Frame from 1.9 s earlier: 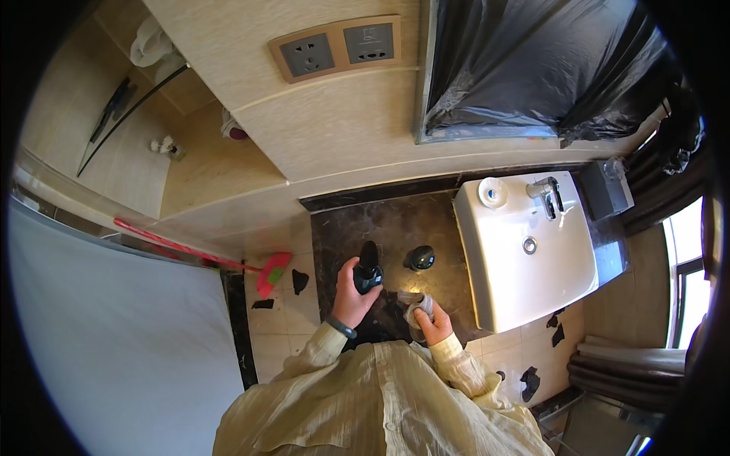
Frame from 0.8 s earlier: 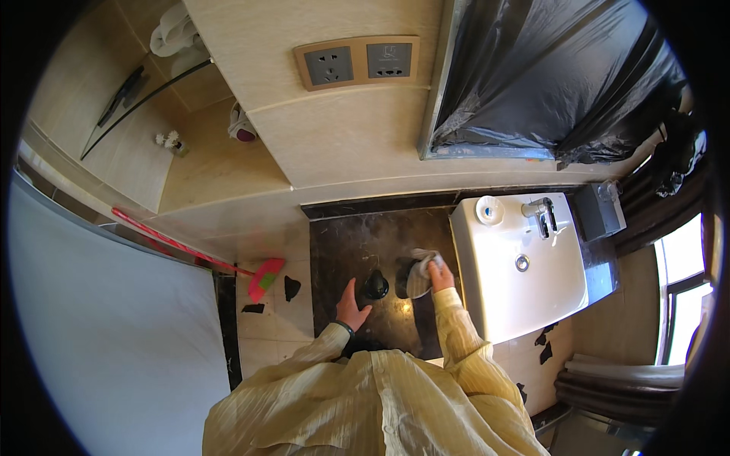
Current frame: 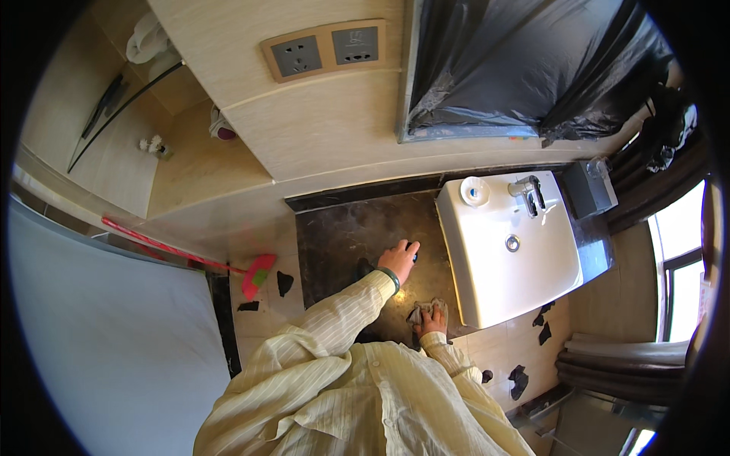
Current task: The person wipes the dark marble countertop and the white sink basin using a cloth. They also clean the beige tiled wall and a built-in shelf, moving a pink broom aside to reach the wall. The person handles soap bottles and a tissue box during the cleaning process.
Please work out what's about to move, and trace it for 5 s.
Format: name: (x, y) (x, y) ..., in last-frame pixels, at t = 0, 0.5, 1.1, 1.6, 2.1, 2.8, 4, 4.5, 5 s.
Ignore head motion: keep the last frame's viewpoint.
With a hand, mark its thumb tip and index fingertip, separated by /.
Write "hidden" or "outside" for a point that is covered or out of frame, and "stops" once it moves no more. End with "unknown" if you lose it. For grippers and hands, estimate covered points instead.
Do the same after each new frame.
grey cleaning cloth: (425, 312) (424, 313) (429, 310) (402, 220) (402, 220) (411, 210) (410, 219) (413, 182) (331, 196)
dark teal pump bottle: (409, 253) (394, 286) (389, 298) stops
left hand: (411, 264)/(415, 246) (401, 288)/(404, 287) (378, 301)/(390, 286) (352, 257)/(355, 235) (390, 257)/(400, 238) (408, 234)/(418, 214) (404, 232)/(412, 228) (402, 193)/(417, 187) (317, 205)/(334, 200)
right hand: (414, 328)/(422, 311) (413, 328)/(421, 310) (429, 310)/(434, 306) (420, 241)/(428, 226) (414, 276)/(423, 259) stops

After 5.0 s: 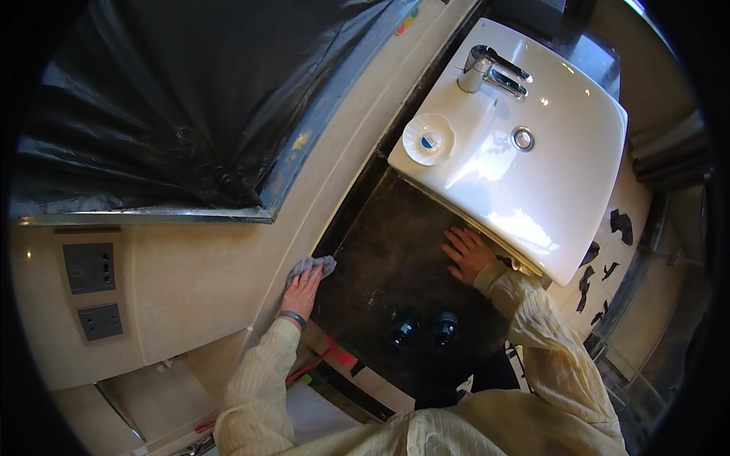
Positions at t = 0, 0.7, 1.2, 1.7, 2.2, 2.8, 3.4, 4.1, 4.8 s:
grey cleaning cloth: (311, 269) (347, 209) (354, 150) (273, 302) (299, 255) (306, 281) (291, 318) (354, 268) (396, 197)
left hand: (310, 289)/(318, 270) (346, 233)/(352, 214) (348, 182)/(354, 156) (270, 327)/(273, 307) (301, 282)/(303, 258) (312, 299)/(312, 283) (302, 330)/(294, 317) (366, 285)/(356, 262) (407, 217)/(399, 190)

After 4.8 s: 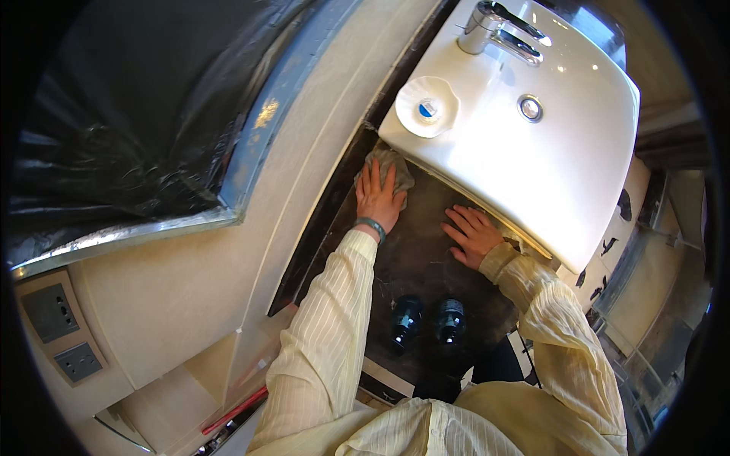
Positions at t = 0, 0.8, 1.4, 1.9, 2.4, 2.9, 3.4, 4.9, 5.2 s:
grey cleaning cloth: (388, 172) (422, 212) (443, 212) (517, 264) (424, 213) (490, 257) (491, 255) (399, 247) (381, 304)
dark teal pump bottle: (406, 319) (406, 319) (406, 319) (406, 319) (402, 322) (381, 296) (360, 180) (367, 176) (367, 176)
dark teal pump bottle: (451, 321) (451, 321) (451, 321) (451, 321) (451, 321) (451, 321) (451, 321) (392, 352) (362, 357)
left hand: (401, 194)/(391, 164) (353, 243)/(353, 225) (350, 334)/(342, 320) (389, 340)/(364, 316) (417, 324)/(387, 305) (401, 294)/(368, 279) (380, 183)/(340, 175) (417, 343)/(394, 326) (390, 351)/(360, 335)
right hand: (455, 251)/(446, 226) (450, 242)/(446, 223) (422, 233)/(419, 208) (497, 278)/(503, 251) (414, 238)/(405, 214) (483, 281)/(473, 260) (478, 284)/(469, 262) (392, 265)/(382, 241) (392, 324)/(373, 308)

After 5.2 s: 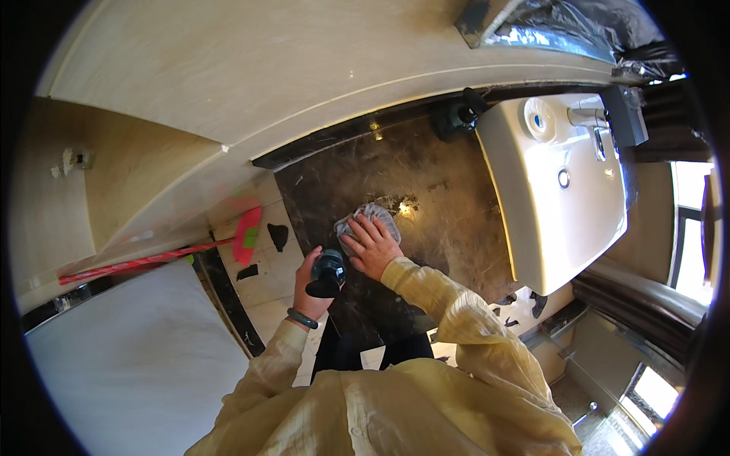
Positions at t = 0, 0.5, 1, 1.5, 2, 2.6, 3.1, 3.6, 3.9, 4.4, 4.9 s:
grey cleaning cloth: (367, 229) (397, 158) (313, 227) (473, 206) (473, 237) (472, 236) (449, 240) (398, 292) (471, 275) (442, 297) (421, 303)
dark teal pump bottle: (327, 271) (316, 270) (275, 291) (327, 253) (376, 163) (409, 132) stops
left hand: (343, 283)/(325, 249) (339, 279)/(318, 247) (299, 302)/(270, 274) (341, 263)/(318, 230) (380, 180)/(362, 154) (418, 150)/(385, 118) (340, 271)/(321, 245) (334, 301)/(326, 272) (327, 301)/(327, 269) (316, 294)/(317, 261) (315, 293)/(314, 260)
right hand: (354, 257)/(347, 231) (369, 166)/(381, 141) (304, 262)/(293, 239) (451, 214)/(459, 193) (451, 245)/(461, 223) (452, 247)/(460, 224) (423, 239)/(439, 222) (381, 303)/(384, 285) (445, 270)/(462, 256) (423, 302)/(434, 288) (395, 313)/(406, 297)

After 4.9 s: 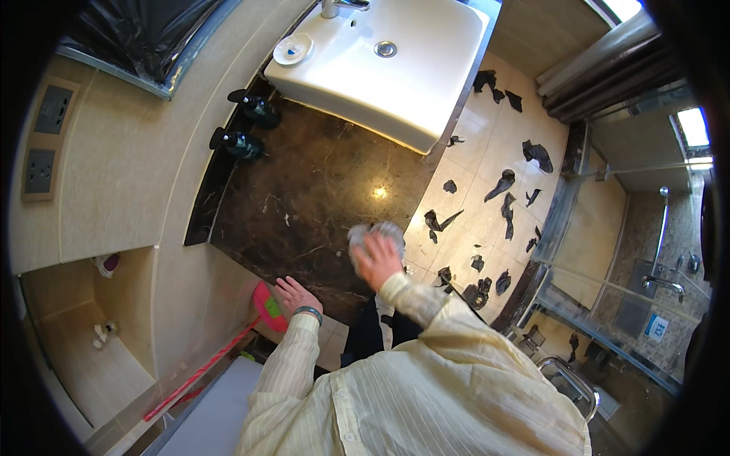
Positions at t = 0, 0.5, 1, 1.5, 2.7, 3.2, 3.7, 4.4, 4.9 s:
grey cleaning cloth: (375, 243) (419, 185) (396, 249) (363, 316) (273, 256) (233, 233) (359, 302) (327, 282) (295, 248)
left hand: (305, 300)/(284, 277) (307, 301)/(284, 278) (312, 299)/(288, 275) (308, 317)/(295, 295) (289, 249)/(266, 258) (240, 230)/(225, 237) (362, 303)/(352, 299) (333, 291)/(323, 278) (298, 247)/(293, 240)
right hand: (362, 268)/(356, 249) (400, 197)/(408, 176) (395, 234)/(412, 227) (367, 304)/(376, 304) (283, 218)/(276, 200) stops

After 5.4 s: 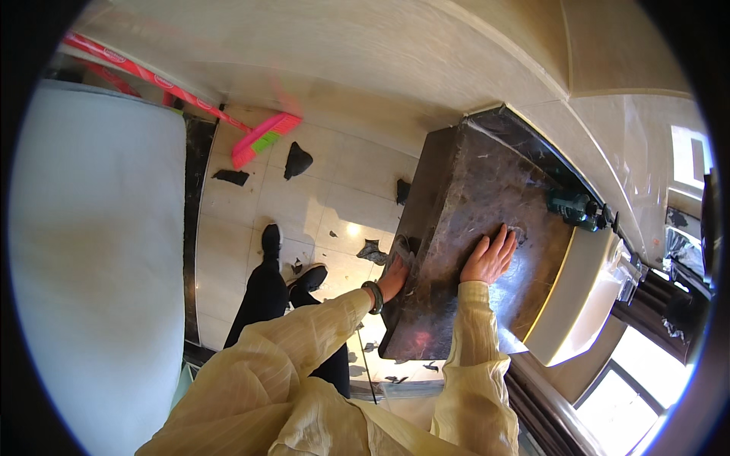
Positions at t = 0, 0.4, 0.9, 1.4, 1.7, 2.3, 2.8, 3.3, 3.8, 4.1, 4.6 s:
grey cleaning cloth: (403, 258) (403, 259) (411, 251) (422, 234) (423, 222) (454, 170) (425, 223) (434, 145) (443, 178) (400, 282) (392, 310)
left hand: (407, 268)/(410, 257) (407, 277)/(409, 253) (405, 274)/(418, 247) (414, 260)/(430, 237) (414, 249)/(430, 226) (450, 186)/(461, 166) (421, 237)/(438, 225) (435, 159)/(445, 149) (439, 207)/(451, 194) (391, 306)/(407, 300) (379, 330)/(393, 330)
right hand: (486, 238)/(507, 226) (493, 246)/(512, 232) (497, 251)/(513, 236) (470, 291)/(500, 275) (386, 349)/(415, 339) (388, 362)/(409, 353) (391, 359)/(410, 350) (393, 357)/(412, 350) (394, 361)/(411, 352) (398, 355)/(411, 347) (397, 354)/(410, 345)

